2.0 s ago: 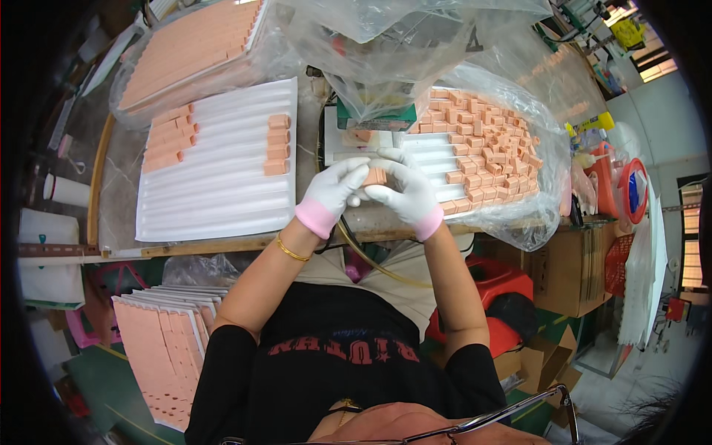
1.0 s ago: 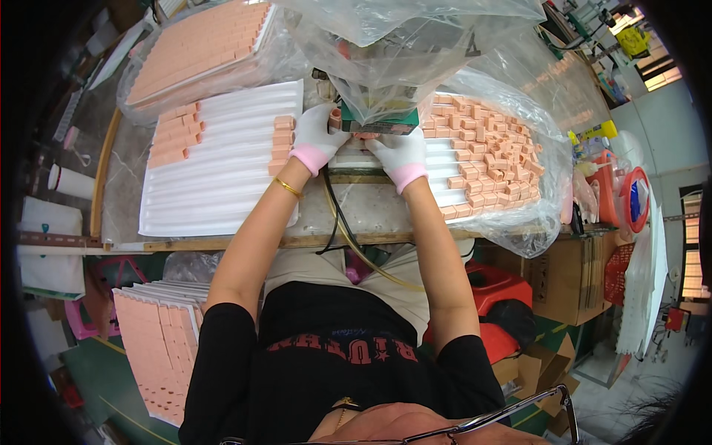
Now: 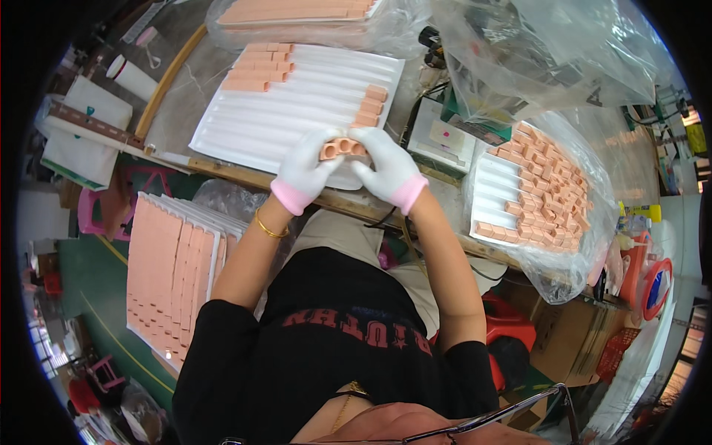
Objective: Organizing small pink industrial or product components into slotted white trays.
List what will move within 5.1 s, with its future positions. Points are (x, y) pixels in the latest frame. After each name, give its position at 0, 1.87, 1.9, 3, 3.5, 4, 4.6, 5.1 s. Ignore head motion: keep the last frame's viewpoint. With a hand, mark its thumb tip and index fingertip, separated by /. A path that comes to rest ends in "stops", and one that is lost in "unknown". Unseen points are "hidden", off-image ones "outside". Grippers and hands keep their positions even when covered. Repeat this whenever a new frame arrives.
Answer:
small pink tube component: hidden hidden hidden hidden hidden (419, 141) (459, 171) (453, 146)
small pink cap: hidden hidden hidden hidden (525, 189) (489, 190) (464, 173) hidden
left hand: (344, 158)/(344, 135) (187, 368)/(187, 365) (188, 368)/(188, 366) (225, 84)/(215, 86) (222, 85)/(214, 84) (384, 120)/(397, 128) (448, 162)/(452, 164) (261, 93)/(263, 87)
right hand: (360, 160)/(356, 134) (324, 148)/(310, 128) (323, 149)/(310, 129) (515, 232)/(523, 224) (510, 212)/(510, 203) (482, 197)/(491, 177) (446, 174)/(460, 157) (448, 141)/(463, 138)

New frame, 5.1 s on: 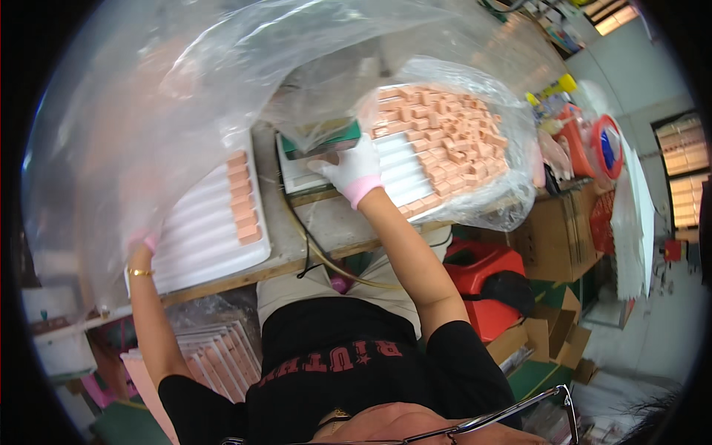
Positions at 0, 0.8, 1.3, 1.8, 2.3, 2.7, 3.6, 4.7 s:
small pink tube component: hidden (309, 191) (342, 205) (334, 179) (333, 153) (315, 153) hidden hidden
small pink cap: hidden (339, 181) (348, 204) (337, 181) hidden hidden hidden hidden
small pink tube component: hidden hidden hidden hidden hidden (162, 175) (336, 191) hidden
left hand: (154, 212)/(153, 205) (293, 186)/(306, 172) (331, 202)/(334, 190) (308, 182)/(314, 170) (153, 181)/(154, 173) (156, 184)/(156, 177) (331, 184)/(337, 181) (176, 170)/(173, 155)
right hand: (323, 156)/(335, 144) (347, 190)/(340, 170) (352, 211)/(339, 190) (330, 195)/(334, 174) (344, 162)/(350, 148) (440, 146)/(442, 141) (351, 201)/(345, 176) (426, 126)/(423, 111)

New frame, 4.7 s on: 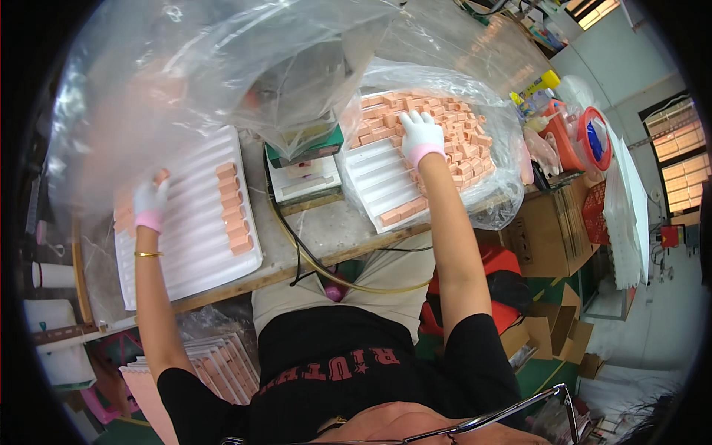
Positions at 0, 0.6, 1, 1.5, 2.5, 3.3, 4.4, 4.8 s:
small pink tube component: (162, 175) (312, 196) (314, 188) (303, 167) hidden hidden hidden hidden
small pink tube component: hidden hidden hidden hidden (214, 172) (321, 184) (307, 164) (309, 161)
left hand: (165, 189)/(161, 175) (302, 195)/(308, 185) (302, 192)/(309, 181) (134, 224)/(121, 226) (213, 176)/(214, 164) (307, 185)/(312, 177) (277, 175)/(253, 148) (288, 166)/(270, 145)
right hand: (403, 130)/(400, 115) (326, 197)/(313, 179) (316, 203)/(314, 187) (306, 163)/(313, 145) (399, 155)/(398, 149) (322, 202)/(323, 177) (324, 175)/(337, 160) (297, 177)/(299, 160)

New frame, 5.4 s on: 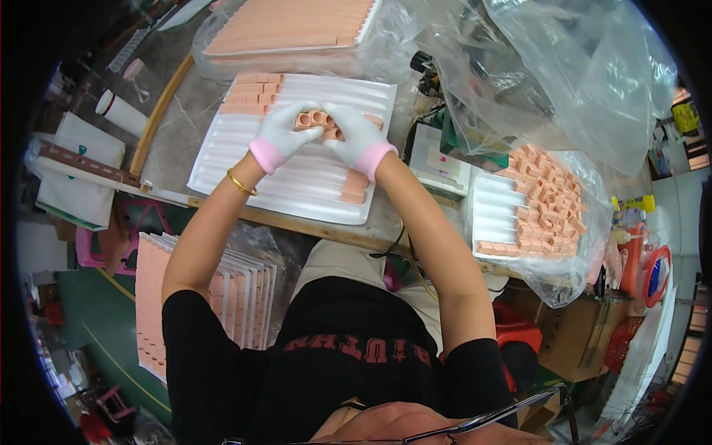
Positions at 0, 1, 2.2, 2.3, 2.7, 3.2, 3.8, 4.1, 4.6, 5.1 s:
bunch of pink tube components: (316, 120) (333, 157) hidden hidden hidden hidden hidden hidden hidden hidden
small pink tube component: hidden (264, 122) (264, 122) (264, 122) (268, 123) (427, 170) (468, 195) hidden hidden hidden
small pink cap: hidden hidden hidden hidden hidden hidden hidden hidden (514, 200) (465, 182)
left hand: (322, 134)/(322, 112) (322, 171)/(312, 146) (207, 118)/(209, 114) (232, 125)/(232, 118) (264, 129)/(269, 113) (403, 175)/(409, 155) (452, 205)/(453, 185) (448, 159)/(434, 138) (300, 113)/(303, 108) (363, 151)/(370, 136)
right hand: (329, 143)/(329, 108) (370, 143)/(369, 129) (549, 190)/(563, 186) (541, 192)/(553, 180) (549, 196)/(557, 184) (527, 186)/(530, 179) (454, 199)/(457, 182) (486, 184)/(499, 171) (511, 204)/(521, 190) (482, 184)/(462, 174)

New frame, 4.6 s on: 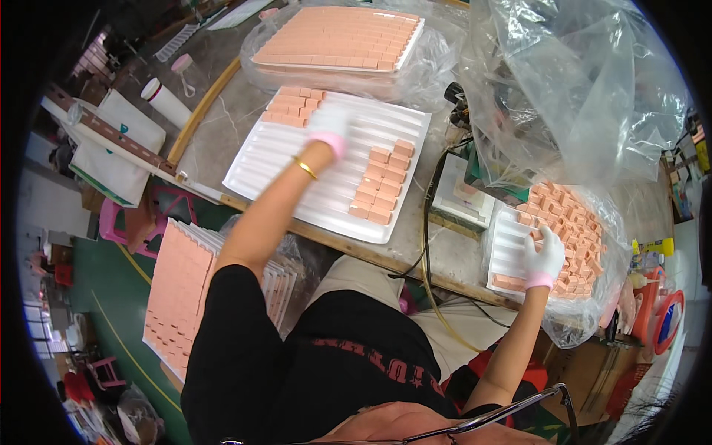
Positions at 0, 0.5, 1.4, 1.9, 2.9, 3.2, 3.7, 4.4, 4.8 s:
small pink tube component: hidden (401, 161) (453, 213) (468, 218) hidden hidden hidden hidden hidden
small pink cap: (536, 235) (489, 212) (470, 214) (474, 216) hidden hidden hidden hidden hidden
small pink tube component: hidden hidden hidden hidden hidden (309, 110) (458, 209) (477, 194) (472, 188)
bunch of pink tube components: hidden hidden hidden hidden hidden hidden (447, 205) (450, 182) (453, 178)
left hand: (340, 128)/(343, 123) (395, 171)/(403, 158) (446, 219)/(458, 196) (456, 221)/(469, 198) (290, 106)/(297, 100) (308, 113)/(314, 107) (447, 217)/(458, 198) (457, 189)/(449, 180) (458, 184)/(460, 166)
right hand: (533, 239)/(544, 226) (505, 214)/(487, 204) (476, 219)/(475, 208) (463, 230)/(477, 210) (528, 218)/(533, 208) (523, 225)/(527, 214) (466, 224)/(470, 203) (478, 199)/(488, 191) (471, 193)/(479, 182)

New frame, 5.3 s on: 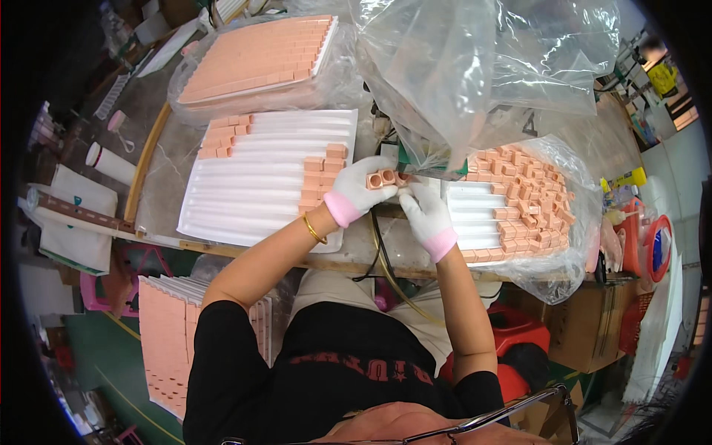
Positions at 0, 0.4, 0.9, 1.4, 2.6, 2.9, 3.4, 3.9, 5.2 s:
bunch of pink tube components: (380, 178) (337, 113) hidden hidden (346, 126) stops
small pink tube component: hidden hidden hidden hidden (242, 127) (396, 201) (413, 199) (415, 179) hidden
small pink cap: hidden hidden hidden hidden (502, 204) (419, 205) (423, 201) hidden hidden
left hand: (399, 189)/(394, 167) (343, 126)/(344, 120) (345, 110)/(342, 100) (278, 102)/(286, 103) (239, 143)/(236, 127) (392, 210)/(401, 190) (406, 208)/(407, 177) (221, 146)/(223, 136) (269, 130)/(272, 124)
right hand: (404, 195)/(405, 187) (401, 204)/(401, 189) (423, 215)/(422, 197) (475, 173)/(481, 157) (486, 207)/(494, 195) (418, 214)/(422, 186) (410, 212)/(417, 194) (423, 179)/(435, 169) (432, 190)/(442, 182)

